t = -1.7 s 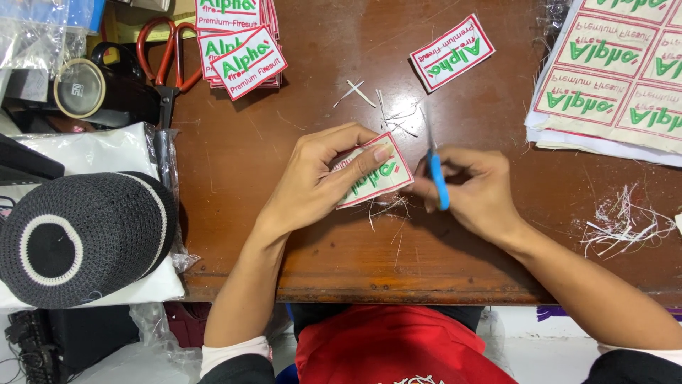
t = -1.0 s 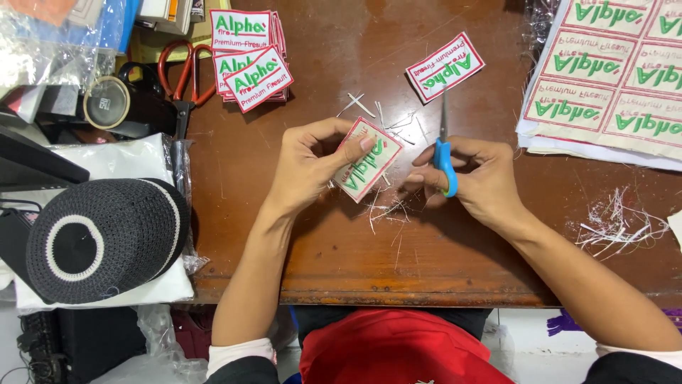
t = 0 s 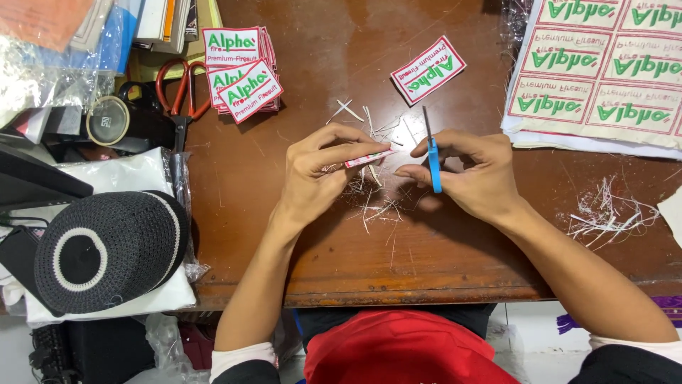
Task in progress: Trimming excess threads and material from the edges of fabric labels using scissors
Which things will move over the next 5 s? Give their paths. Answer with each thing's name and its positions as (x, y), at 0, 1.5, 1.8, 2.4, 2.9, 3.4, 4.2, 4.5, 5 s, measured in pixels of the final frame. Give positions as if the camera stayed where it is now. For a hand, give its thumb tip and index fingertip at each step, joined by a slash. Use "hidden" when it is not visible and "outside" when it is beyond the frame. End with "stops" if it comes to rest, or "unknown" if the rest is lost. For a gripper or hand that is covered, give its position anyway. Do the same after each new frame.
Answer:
embroidered Alpha fabric label: (369, 159) (329, 121) (328, 122) (328, 121) (331, 120) (332, 120) stops
blue-handled scissors: (433, 151) (405, 179) (399, 184) stops
left hand: (368, 157)/(384, 149) (368, 152)/(358, 145) stops
right hand: (405, 168)/(416, 152) (382, 216)/(388, 195) (381, 219)/(386, 200) (383, 213)/(390, 197) (379, 210)/(391, 197) (378, 208)/(391, 198) (376, 214)/(390, 203) (374, 211)/(389, 201) (375, 208)/(389, 200)

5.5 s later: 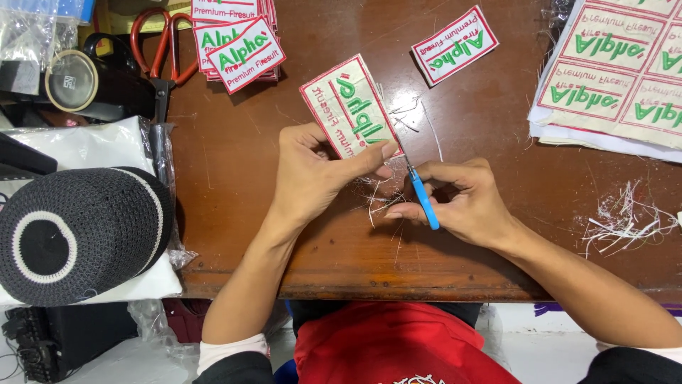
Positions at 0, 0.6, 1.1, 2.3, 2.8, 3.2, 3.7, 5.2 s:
embroidered Alpha fabric label: (352, 112) (344, 110) (347, 112) (349, 113) (358, 119) (360, 120) (365, 122) (369, 137)

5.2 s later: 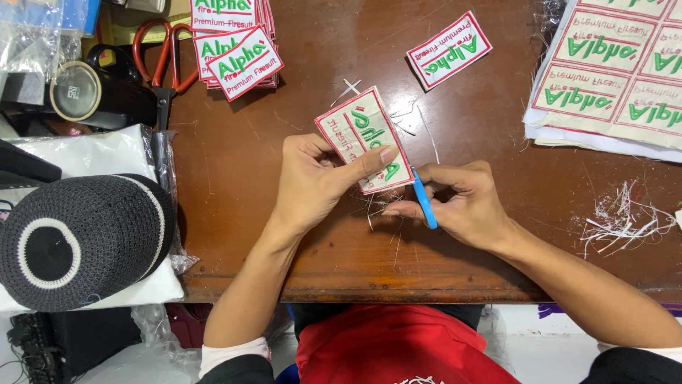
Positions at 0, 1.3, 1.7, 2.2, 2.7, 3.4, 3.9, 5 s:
embroidered Alpha fabric label: (364, 141) (372, 156) (369, 154) (373, 162) (378, 166) (376, 169) (381, 175) (384, 178)
left hand: (397, 154)/(387, 143) (399, 155)/(390, 142) (386, 145)/(377, 136) (391, 146)/(383, 143) (393, 149)/(387, 146) (389, 143)/(381, 134) (392, 146)/(386, 135) (393, 148)/(389, 136)

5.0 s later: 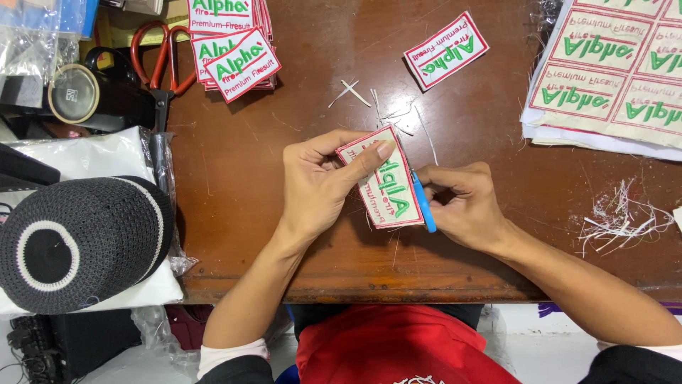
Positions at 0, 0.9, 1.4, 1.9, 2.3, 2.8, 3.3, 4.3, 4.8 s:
embroidered Alpha fabric label: (382, 178) (386, 183) (381, 180) (380, 177) (382, 179) (387, 184) (392, 188) (392, 192) (393, 194)
left hand: (391, 148)/(387, 137) (396, 153)/(391, 139) (392, 148)/(385, 134) (387, 145)/(382, 133) (390, 145)/(386, 133) (398, 150)/(393, 135) (403, 154)/(398, 139) (407, 159)/(402, 145) (411, 160)/(407, 145)

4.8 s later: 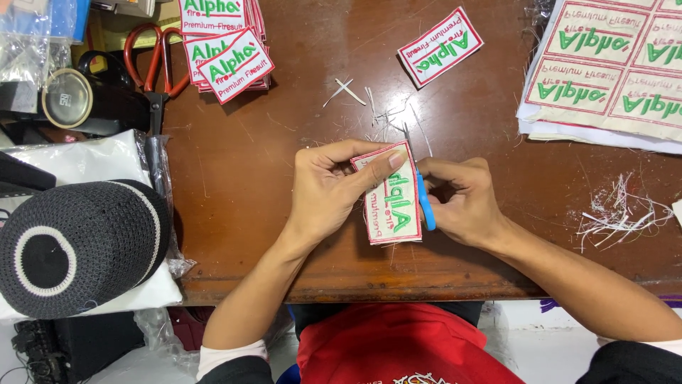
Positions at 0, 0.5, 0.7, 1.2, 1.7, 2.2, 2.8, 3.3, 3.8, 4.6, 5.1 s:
embroidered Alpha fabric label: (388, 194) (374, 154) (363, 136) (384, 116) (389, 122) (400, 133) (402, 144) (339, 129) (339, 133) (370, 179) (404, 145)
blue-handled scissors: (420, 181) (439, 138) (453, 130) (458, 133) (489, 114) (499, 96) (501, 129) (444, 153) (413, 182) (448, 157) (481, 129)
left hand: (405, 160)/(402, 144) (373, 136)/(369, 114) (374, 141)/(371, 124) (381, 152)/(381, 140) (379, 158)/(384, 155) (380, 161)/(388, 163) (443, 191)/(431, 146) (386, 142)/(367, 123) (386, 148)/(356, 122) (404, 182)/(394, 174) (437, 196)/(432, 152)
right hand: (393, 193)/(408, 195) (411, 156)/(419, 159) (416, 151)/(428, 146) (423, 147)/(430, 143) (431, 131)/(443, 127) (449, 120)/(452, 115) (441, 133)/(452, 131) (401, 187)/(416, 170) (382, 216)/(394, 194) (409, 183)/(415, 173) (436, 149)/(445, 158)

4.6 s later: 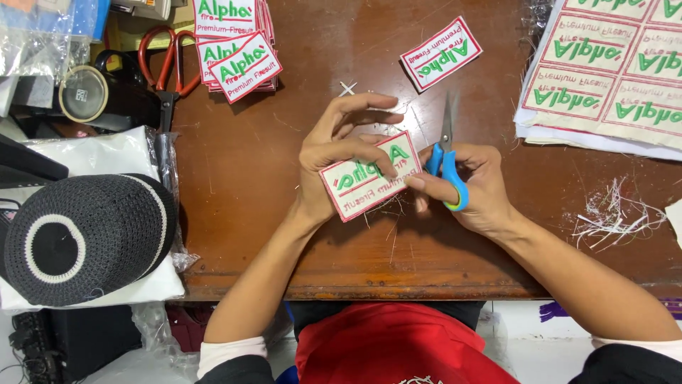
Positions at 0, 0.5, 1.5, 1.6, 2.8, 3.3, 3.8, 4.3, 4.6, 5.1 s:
embroidered Alpha fabric label: (371, 175) (404, 143) (343, 127) (343, 127) (347, 132) (344, 132) (350, 137) (344, 138) (343, 140) (342, 133)
blue-handled scissors: (445, 156) (477, 129) (412, 177) (414, 177) (414, 180) stops
left hand: (403, 177)/(394, 169) (435, 192)/(430, 150) (388, 141)/(367, 122) (387, 143)/(365, 123) (392, 142)/(375, 125) (392, 143)/(378, 126) (400, 143)/(388, 130) (391, 147)/(377, 130) (389, 148)/(376, 131) (387, 149)/(372, 126)
right hand: (408, 180)/(414, 172) (435, 148)/(443, 157) (384, 203)/(397, 187) (385, 203)/(397, 187) (384, 211)/(397, 198) stops

